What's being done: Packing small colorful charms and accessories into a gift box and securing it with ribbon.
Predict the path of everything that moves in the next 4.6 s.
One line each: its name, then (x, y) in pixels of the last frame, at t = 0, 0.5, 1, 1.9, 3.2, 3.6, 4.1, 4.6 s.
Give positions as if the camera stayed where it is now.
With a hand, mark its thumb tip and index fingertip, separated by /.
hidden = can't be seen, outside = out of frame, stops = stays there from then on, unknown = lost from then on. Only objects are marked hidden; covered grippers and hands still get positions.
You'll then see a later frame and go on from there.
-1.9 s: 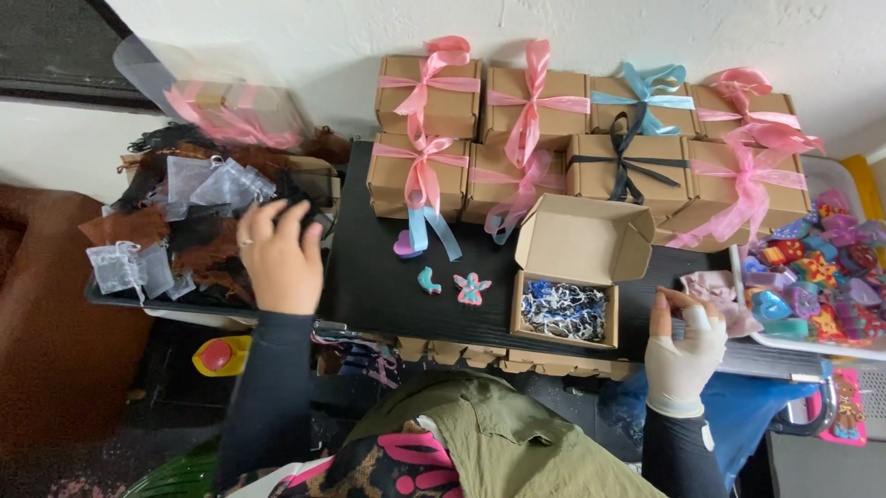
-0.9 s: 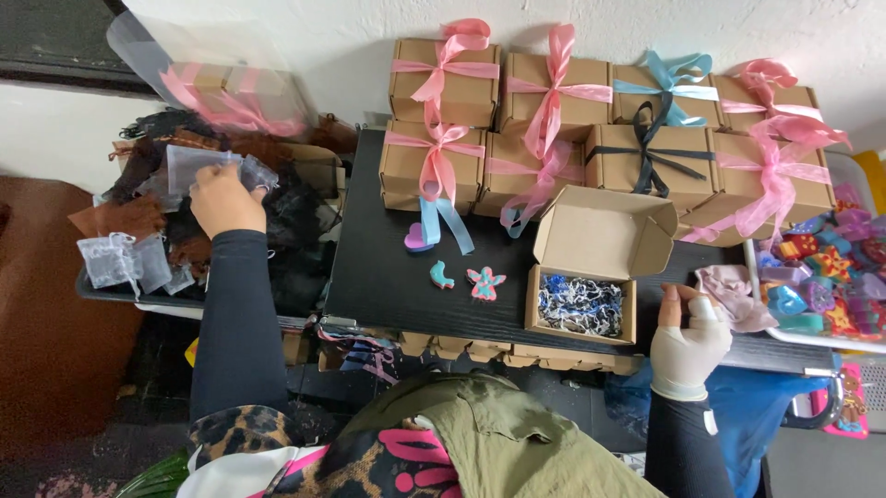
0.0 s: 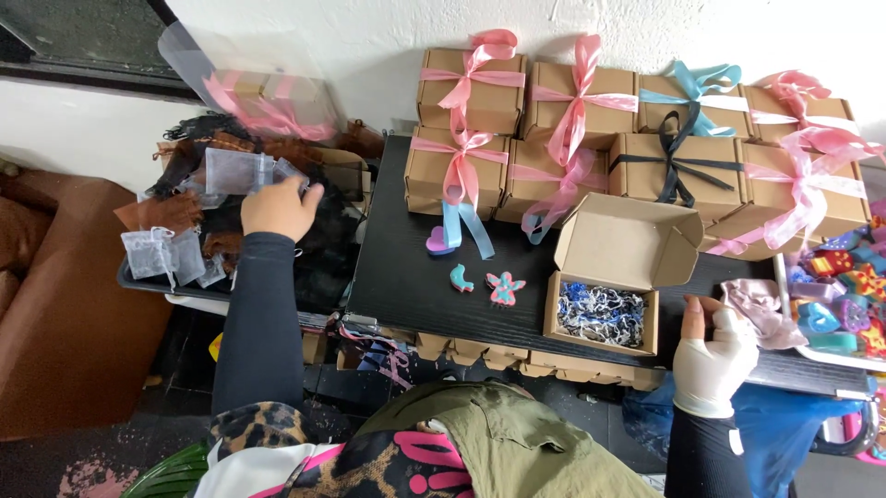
brown organza pouch: hidden (291, 159) (286, 157) (563, 336) (616, 415) (588, 417) (556, 420) (465, 356)
left hand: (312, 188)/(301, 184) (305, 172)/(286, 158) (274, 158)/(261, 135) (545, 326)/(549, 314) (609, 375)/(590, 369) (607, 377)/(587, 368) (564, 484)/(581, 379) (487, 359)/(478, 337)
right hand: (694, 302)/(692, 305) (692, 302)/(690, 307) (691, 301)/(689, 306) (590, 351)/(603, 336) (667, 401)/(658, 396) (611, 437)/(622, 412) (585, 458)/(569, 416) (500, 329)/(497, 271)

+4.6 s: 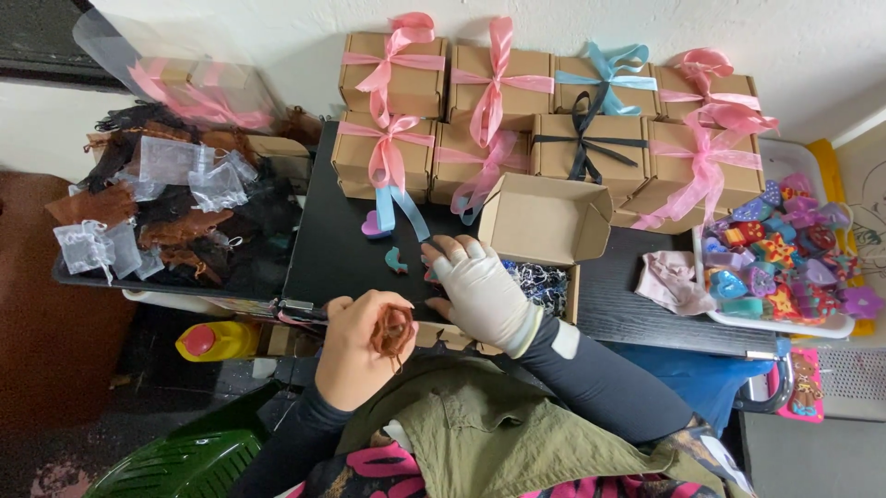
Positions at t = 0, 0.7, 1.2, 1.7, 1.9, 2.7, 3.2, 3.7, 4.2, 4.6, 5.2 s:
pink and teal angel charm: (432, 274) (498, 335) (533, 326) (526, 312) (524, 312) (523, 336) hidden hidden hidden hidden (533, 342)
brown organza pouch: (393, 329) (444, 325) (512, 329) (522, 316) (522, 317) (527, 338) (527, 327) (531, 323) (531, 323) (532, 328) (541, 336)
brown organza pouch: hidden (363, 289) (442, 284) hidden hidden hidden hidden hidden hidden hidden hidden
left hand: (416, 331)/(404, 310) (441, 321)/(450, 294) (517, 342)/(530, 301) (546, 345)/(542, 296) (547, 333)/(537, 294) (551, 379)/(551, 329) (554, 357)/(537, 321) (556, 346)/(567, 300) (555, 341)/(558, 294) (551, 348)/(564, 300) (565, 370)/(572, 314)
right hand: (433, 301)/(425, 244) (504, 371)/(491, 309) (533, 363)/(554, 305) (519, 363)/(551, 338) (533, 338)/(544, 333) (545, 357)/(555, 346) (533, 357)/(546, 322) (548, 336)/(556, 336) (549, 339)/(553, 310) (550, 352)/(549, 329) (562, 336)/(577, 336)

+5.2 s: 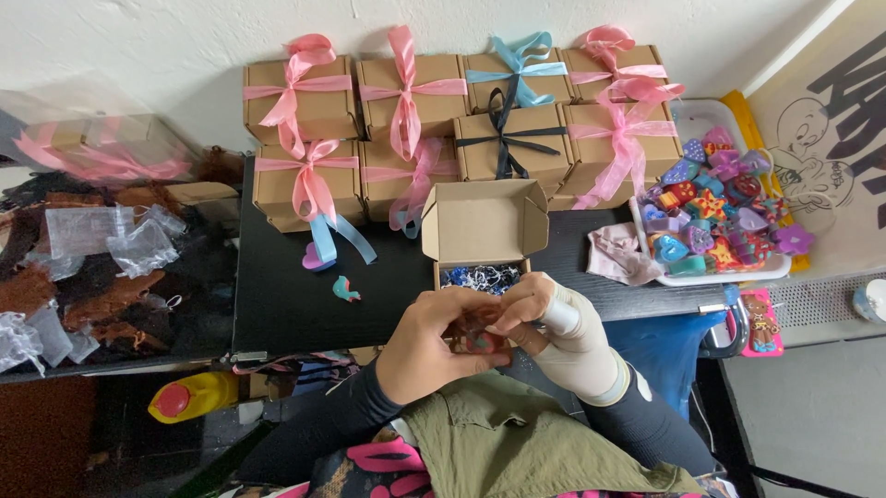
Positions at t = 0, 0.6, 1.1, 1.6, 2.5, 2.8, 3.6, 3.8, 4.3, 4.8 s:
pink and teal angel charm: (480, 338) (482, 324) (485, 360) (486, 348) (487, 327) (488, 334) (491, 356) (489, 344) (478, 335) (472, 342)
brown organza pouch: (475, 335) (475, 331) (485, 352) (485, 366) (493, 325) (499, 352) (492, 349) (493, 337) (481, 324) (477, 324)
left hand: (505, 363)/(501, 306) (498, 357)/(495, 314) (511, 405)/(488, 307) (497, 362)/(493, 344) (494, 342)/(482, 299) (492, 377)/(498, 329) (478, 328)/(485, 329) (476, 320)/(473, 318) (513, 363)/(481, 290) (474, 319)/(478, 306)
right hand: (497, 329)/(507, 328) (502, 361)/(503, 357) (512, 352)/(535, 340) (484, 387)/(468, 361) (520, 322)/(546, 299) (516, 347)/(537, 329) (523, 333)/(550, 335) (500, 352)/(506, 282) (507, 321)/(522, 315) (511, 327)/(521, 310)

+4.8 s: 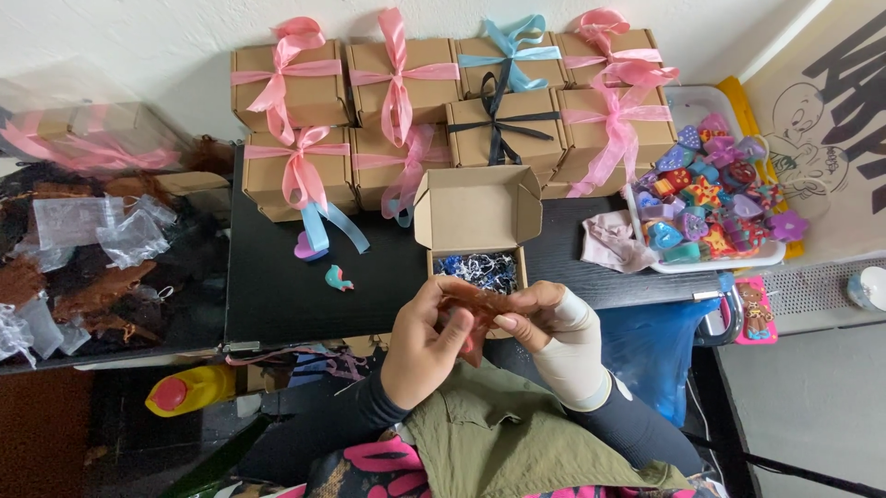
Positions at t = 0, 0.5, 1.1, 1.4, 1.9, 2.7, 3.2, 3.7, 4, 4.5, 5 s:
pink and teal angel charm: (468, 336) (442, 345) (512, 298) (499, 324) (480, 299) (484, 285) stops
teal and pink bird charm: (336, 279) (336, 279) (336, 279) (336, 279) (336, 279) (336, 279) (336, 279) (329, 275) (382, 297) (461, 315) (493, 361)
brown organza pouch: (473, 318) (448, 338) (516, 294) (502, 320) (493, 297) (484, 278) stops
brown organza pouch: hidden hidden hidden hidden hidden hidden hidden hidden hidden (378, 306) (439, 318)
left hand: (470, 313)/(474, 299) (405, 280)/(436, 257) (513, 329)/(493, 263) (516, 352)/(509, 298) (500, 317)/(463, 280) (458, 312)/(446, 309) (404, 292)/(378, 275) (358, 282)/(320, 279) (407, 306)/(378, 283) (459, 321)/(445, 305) (410, 317)/(392, 264)
right hand: (507, 321)/(517, 303) (561, 341)/(570, 353) (583, 305)/(599, 315) (588, 304)/(602, 307) (481, 324)/(492, 275) (480, 274)/(486, 263) (499, 275)/(503, 264) (510, 292)/(522, 276) (496, 302)/(500, 297) (461, 331)/(454, 294) (506, 379)/(497, 359)

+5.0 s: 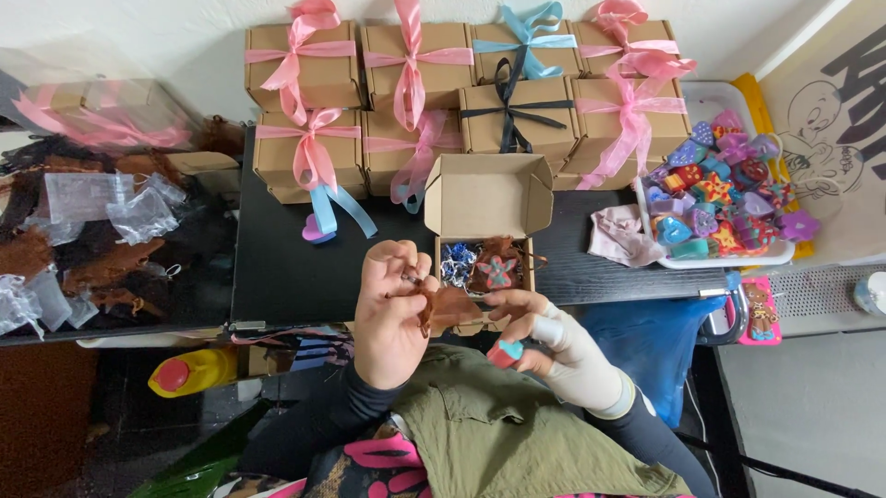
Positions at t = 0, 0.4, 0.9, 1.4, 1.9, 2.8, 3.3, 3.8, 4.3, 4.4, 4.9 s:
teal and pink bird charm: (505, 353) (488, 334) (548, 335) (506, 343) (511, 345) (508, 332) (493, 338) (486, 328) (480, 317) (482, 316) (471, 308)
brown organza pouch: (448, 308) (456, 305) (478, 325) (464, 343) (466, 350) (476, 330) (476, 329) (474, 334) (471, 324) (473, 319) (480, 316)
left hand: (419, 307)/(403, 252) (446, 322)/(439, 262) (449, 301)/(440, 290) (472, 303)/(478, 304) (454, 310)/(456, 316) (466, 347)/(478, 308) (483, 354)/(487, 309) (492, 359)/(488, 312) (450, 302)/(469, 281) (450, 300)/(476, 289) (455, 296)/(484, 285)
right hand: (513, 372)/(505, 352) (492, 350)/(486, 330) (554, 348)/(540, 337) (516, 346)/(504, 341) (519, 358)/(505, 340) (504, 356)/(518, 323) (526, 348)/(497, 326) (486, 345)/(479, 325) (509, 324)/(500, 311) (516, 323)/(507, 314) (481, 319)/(485, 299)

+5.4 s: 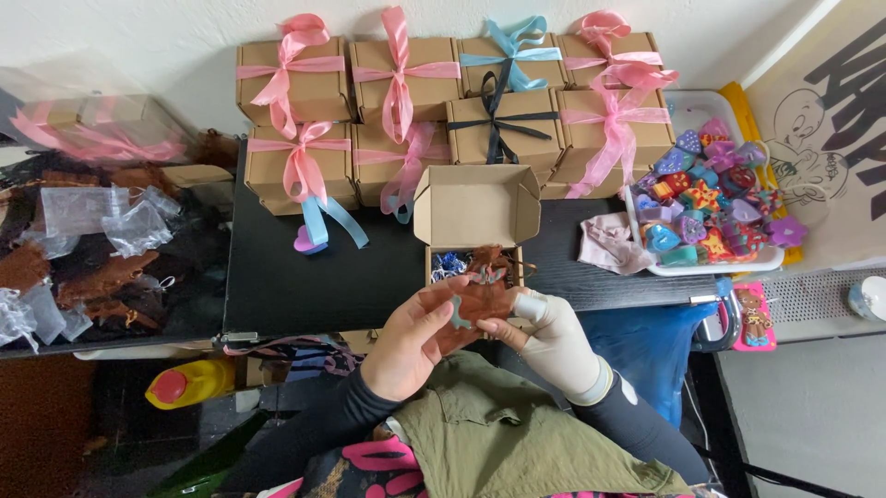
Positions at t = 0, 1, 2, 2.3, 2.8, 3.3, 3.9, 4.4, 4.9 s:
teal and pink bird charm: (460, 313) (423, 339) (461, 296) (452, 277) hidden hidden (450, 289) stops
brown organza pouch: (475, 311) (439, 332) (467, 290) (459, 272) (463, 285) (461, 282) (454, 285) stops
left hand: (448, 302)/(468, 284) (422, 289)/(429, 292) (447, 295)/(443, 252) (448, 266)/(450, 247) (445, 282)/(453, 276) (458, 292)/(457, 254) (454, 318)/(400, 225) (457, 318)/(403, 224) (459, 320)/(411, 227)
right hand: (483, 330)/(476, 303) (461, 371)/(477, 339) (487, 291)/(489, 269) (475, 271)/(475, 249) (466, 289)/(467, 276) (474, 314)/(491, 268) (515, 282)/(530, 233) (508, 328)/(505, 310) (545, 291)/(562, 257)

